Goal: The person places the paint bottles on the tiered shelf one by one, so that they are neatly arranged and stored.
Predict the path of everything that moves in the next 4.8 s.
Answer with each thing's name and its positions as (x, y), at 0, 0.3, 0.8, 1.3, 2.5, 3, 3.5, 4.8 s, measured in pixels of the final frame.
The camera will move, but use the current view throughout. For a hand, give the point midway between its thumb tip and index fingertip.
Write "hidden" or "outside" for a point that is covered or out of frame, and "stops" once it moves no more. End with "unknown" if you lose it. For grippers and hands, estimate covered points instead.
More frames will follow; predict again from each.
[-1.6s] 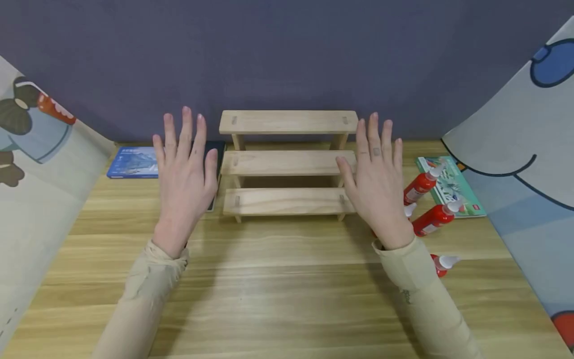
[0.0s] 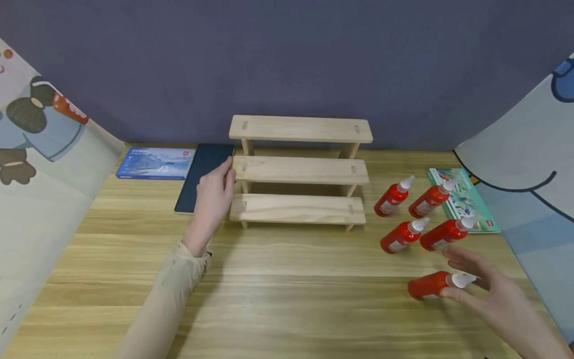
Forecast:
red paint bottle with white cap: (436, 285) (437, 285) (436, 283) (429, 275) (403, 243) (387, 221) (377, 201) (359, 157)
right hand: (447, 266) (441, 276) (442, 285) (432, 274) (410, 249) (393, 225) (379, 199) (360, 147)

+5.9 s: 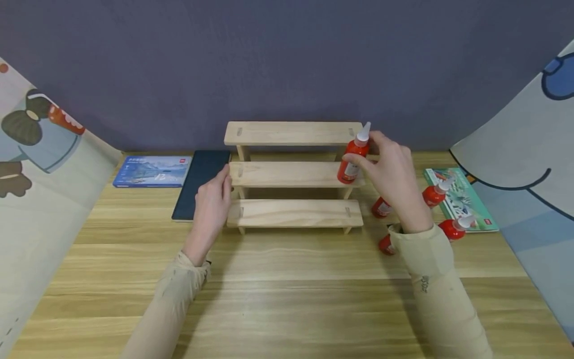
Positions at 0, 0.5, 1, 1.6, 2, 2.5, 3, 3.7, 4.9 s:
red paint bottle with white cap: (387, 244) (387, 244) (387, 244) (387, 244) (387, 244) (404, 240) (405, 240) (404, 239) (398, 238)
right hand: (355, 149) (369, 152) (391, 181) (406, 211) (408, 226) (406, 236) (405, 237) (404, 239) (400, 233)

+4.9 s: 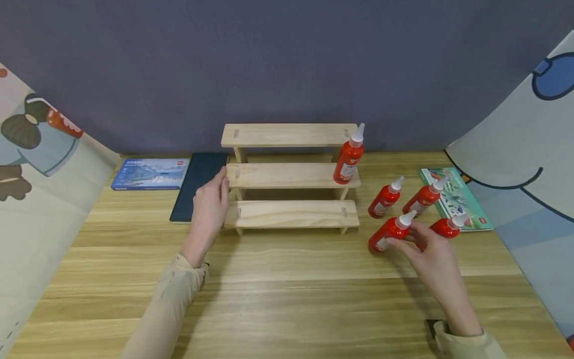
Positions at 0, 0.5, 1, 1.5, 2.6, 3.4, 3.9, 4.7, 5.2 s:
red paint bottle with white cap: (389, 234) (386, 232) (379, 226) (370, 221) (347, 209) (323, 196) (313, 183) (296, 168) (292, 160)
right hand: (396, 232) (393, 230) (385, 224) (375, 217) (349, 207) (324, 193) (314, 181) (295, 161) (291, 153)

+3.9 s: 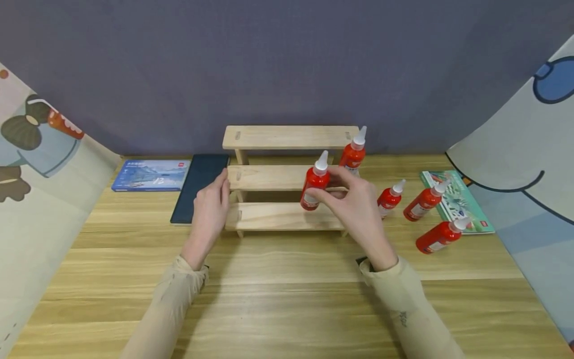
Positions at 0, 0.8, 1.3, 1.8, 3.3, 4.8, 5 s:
red paint bottle with white cap: (315, 185) (297, 170) (294, 162) stops
right hand: (316, 183) (297, 163) (293, 155) (292, 155) (321, 174) (399, 193) (413, 192)

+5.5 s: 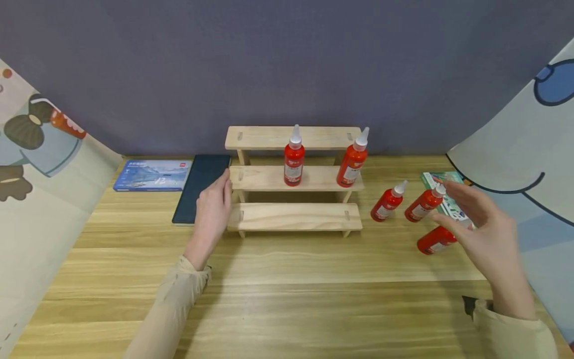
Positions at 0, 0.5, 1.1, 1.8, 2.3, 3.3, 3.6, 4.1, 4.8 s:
red paint bottle with white cap: (438, 239) (438, 239) (438, 239) (444, 239) (440, 238) (406, 223) (385, 218) (371, 209) (344, 205)
right hand: (445, 199) (462, 199) (457, 225) (451, 234) (449, 231) (429, 214) (408, 210) (392, 203) (356, 201)

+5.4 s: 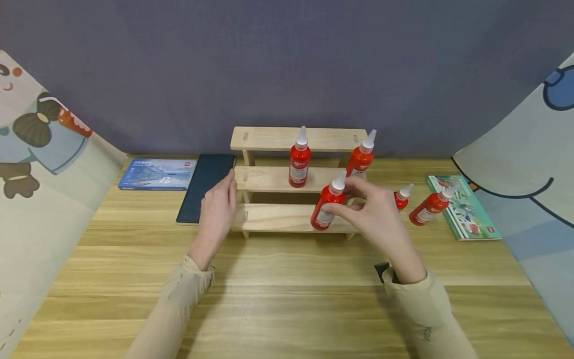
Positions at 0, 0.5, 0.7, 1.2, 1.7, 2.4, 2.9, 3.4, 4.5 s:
red paint bottle with white cap: (328, 204) (304, 197) (291, 188) (275, 178) (266, 172) (255, 165) (249, 163) stops
right hand: (331, 199) (305, 189) (292, 181) (273, 168) (262, 161) (250, 154) (244, 152) (241, 152) (268, 163)

